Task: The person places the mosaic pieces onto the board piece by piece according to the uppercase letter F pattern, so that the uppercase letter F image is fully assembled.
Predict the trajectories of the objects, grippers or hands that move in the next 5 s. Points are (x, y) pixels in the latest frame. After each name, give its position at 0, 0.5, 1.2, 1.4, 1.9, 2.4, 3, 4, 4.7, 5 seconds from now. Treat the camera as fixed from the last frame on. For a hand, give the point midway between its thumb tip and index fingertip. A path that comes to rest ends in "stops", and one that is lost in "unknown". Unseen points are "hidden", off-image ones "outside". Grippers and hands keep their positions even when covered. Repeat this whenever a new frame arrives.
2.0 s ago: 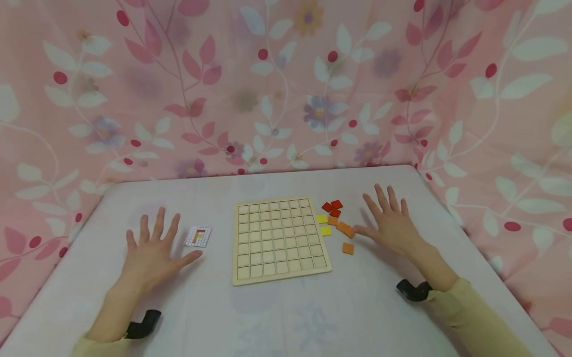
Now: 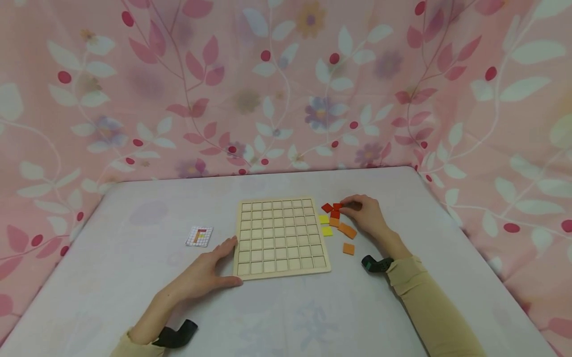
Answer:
red square mosaic tile: (338, 206) (338, 203) (310, 205) (297, 203) (287, 209) stops
right hand: (340, 207) (341, 204) (312, 205) (299, 203) (289, 207) (289, 210) (289, 211) (289, 212) (295, 204) (316, 198)

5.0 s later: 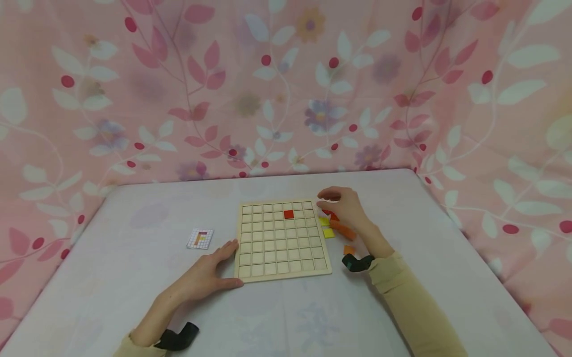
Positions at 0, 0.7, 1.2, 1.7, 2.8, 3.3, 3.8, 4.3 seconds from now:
red square mosaic tile: (326, 211) (326, 211) (328, 209) (327, 209) (327, 208) (320, 204) (304, 207) (286, 209)
right hand: (316, 200) (329, 207) (328, 209) (327, 208) (328, 207) (323, 204) (304, 207) (287, 207)

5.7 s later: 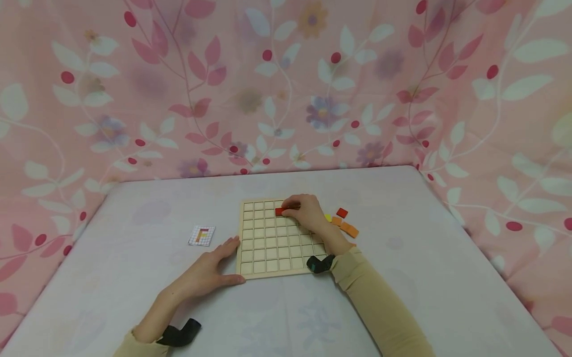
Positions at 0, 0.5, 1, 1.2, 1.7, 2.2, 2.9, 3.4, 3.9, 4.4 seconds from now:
right hand: (280, 210) (280, 210) (280, 210) (280, 210) (280, 210) (285, 203) (330, 199) (342, 200) (342, 210) (342, 212)

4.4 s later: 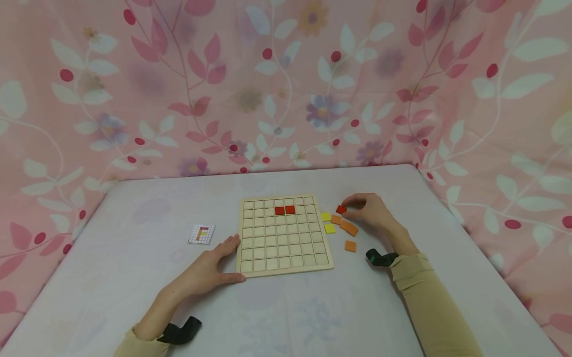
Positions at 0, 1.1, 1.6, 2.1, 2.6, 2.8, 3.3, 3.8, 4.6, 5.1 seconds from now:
red square mosaic tile: (341, 209) (342, 209) (341, 205) (325, 198) (300, 200) (292, 203) (278, 206) (271, 209) stops
right hand: (342, 211) (342, 209) (342, 204) (327, 197) (300, 199) (292, 201) (278, 204) (270, 207) stops

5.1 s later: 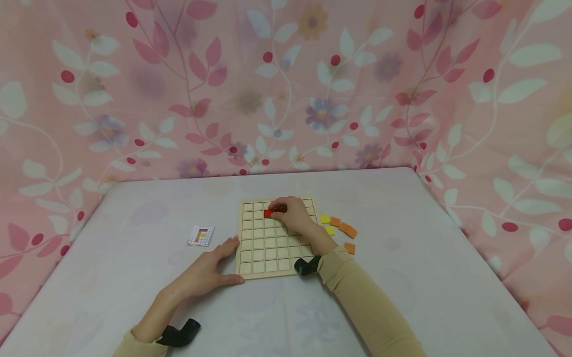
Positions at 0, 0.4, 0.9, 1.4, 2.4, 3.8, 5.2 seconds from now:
orange square mosaic tile: (351, 232) (351, 232) (351, 232) (351, 232) (351, 232) (356, 221) (353, 217)
right hand: (268, 211) (268, 211) (295, 205) (331, 211) (349, 229) (356, 220) (354, 216)

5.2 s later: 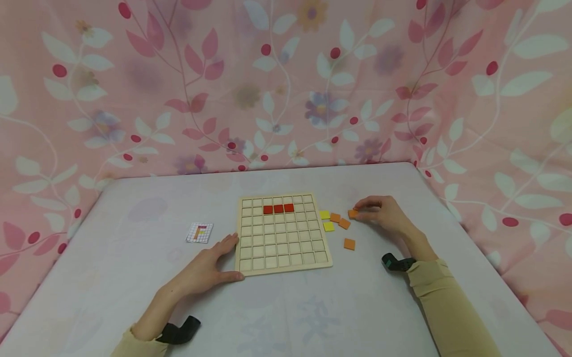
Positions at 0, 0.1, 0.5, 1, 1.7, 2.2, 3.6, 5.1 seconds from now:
orange square mosaic tile: (353, 213) (351, 211) (326, 206) (295, 204) (278, 208) (270, 217) stops
right hand: (354, 212) (352, 211) (327, 205) (295, 203) (277, 206) (269, 215) (269, 219) (280, 205)

